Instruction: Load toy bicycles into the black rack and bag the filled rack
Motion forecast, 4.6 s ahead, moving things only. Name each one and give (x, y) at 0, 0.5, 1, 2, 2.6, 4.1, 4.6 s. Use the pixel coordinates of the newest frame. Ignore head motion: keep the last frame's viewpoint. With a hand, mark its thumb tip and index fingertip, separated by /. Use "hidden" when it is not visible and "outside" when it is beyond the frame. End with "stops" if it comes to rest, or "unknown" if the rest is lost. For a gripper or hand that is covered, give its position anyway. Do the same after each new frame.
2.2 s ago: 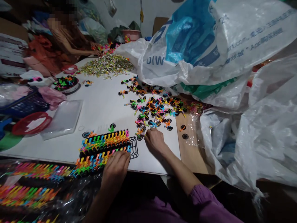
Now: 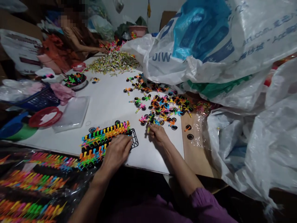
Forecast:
green toy bicycle: (149, 126) (148, 132) (136, 141) hidden hidden hidden hidden
orange toy bicycle: hidden hidden hidden (157, 113) (147, 126) hidden hidden
pink toy bicycle: (144, 120) (144, 120) (144, 120) (144, 120) (144, 120) (143, 140) (136, 145)
left hand: (132, 140)/(133, 137) (130, 143)/(133, 141) (137, 145)/(135, 138) (130, 152)/(135, 147) (133, 132)/(135, 130) (133, 128)/(134, 128) (138, 147)/(139, 144)
right hand: (149, 122)/(150, 125) (139, 138)/(140, 138) (138, 146)/(134, 143) (155, 117)/(156, 117) (139, 131)/(142, 130) (142, 143)/(142, 143) (139, 146)/(136, 146)

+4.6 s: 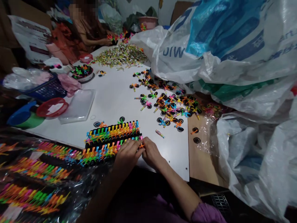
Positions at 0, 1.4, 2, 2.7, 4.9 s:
black toy rack: (113, 142) (129, 137) (129, 137) (132, 134) (137, 139)
left hand: (143, 148)/(144, 144) (115, 146)/(116, 142) (119, 149)/(115, 140) (139, 147)/(138, 138) (57, 66)/(68, 70)
right hand: (144, 147)/(141, 146) (139, 147)/(143, 141) (140, 143)/(141, 143) (150, 138)/(149, 133) (158, 114)/(157, 112)

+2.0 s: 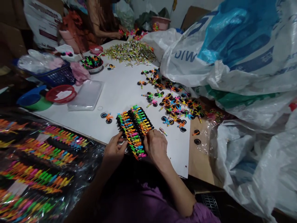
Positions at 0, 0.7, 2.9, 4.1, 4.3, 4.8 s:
black toy rack: (135, 130) (138, 128) (142, 133) stops
clear plastic bag: hidden hidden hidden (143, 122) (144, 125) (159, 135)
left hand: (126, 140)/(122, 132) (146, 140)/(144, 132) (83, 55)/(90, 59) (155, 133)/(151, 134) (157, 126)/(150, 130) (165, 136)/(153, 139)
right hand: (146, 137)/(147, 137) (156, 134)/(154, 129) (168, 112)/(165, 110) (158, 122)/(162, 126) (171, 122)/(175, 116) (179, 132)/(179, 124)

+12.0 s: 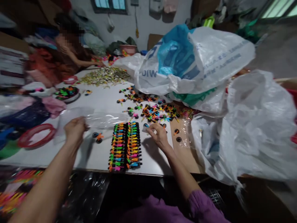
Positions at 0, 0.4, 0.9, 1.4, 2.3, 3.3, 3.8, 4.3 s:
black toy rack: (125, 146) (125, 146) (125, 146) (125, 146) (125, 146) (124, 163) (123, 171) (124, 177)
clear plastic bag: (103, 120) (111, 115) (112, 111) (113, 115) (111, 105) (120, 125) (121, 133) (120, 149)
small paper label: (145, 129) (121, 129) (121, 129) (121, 133) (116, 136) (116, 147) (115, 158) (117, 166)
left hand: (85, 118)/(85, 118) (98, 106)/(98, 98) (100, 98)/(101, 90) (106, 103)/(110, 98) (90, 82)/(91, 89) (107, 145)/(108, 145) (115, 146)/(117, 143) (109, 161)/(110, 163)
right hand: (147, 129)/(148, 131) (121, 138)/(122, 136) (126, 133)/(123, 135) (121, 137)/(122, 138) (130, 84)/(131, 84) (139, 141)/(138, 138) unknown

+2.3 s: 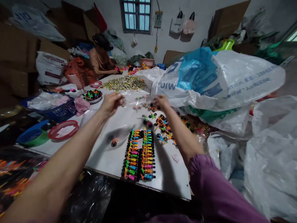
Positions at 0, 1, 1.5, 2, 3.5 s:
black toy rack: (140, 155) (138, 172) (137, 180) (137, 188) (137, 189)
clear plastic bag: (135, 113) (139, 132) (139, 140) (136, 156) (137, 187)
small paper label: (139, 144) (138, 154) (136, 165) (137, 174) (133, 179)
left hand: (125, 92)/(125, 98) (125, 150)/(125, 150) (132, 153)/(134, 150) (126, 167)/(126, 169) unknown
right hand: (154, 95)/(154, 95) (155, 151)/(154, 148) unknown

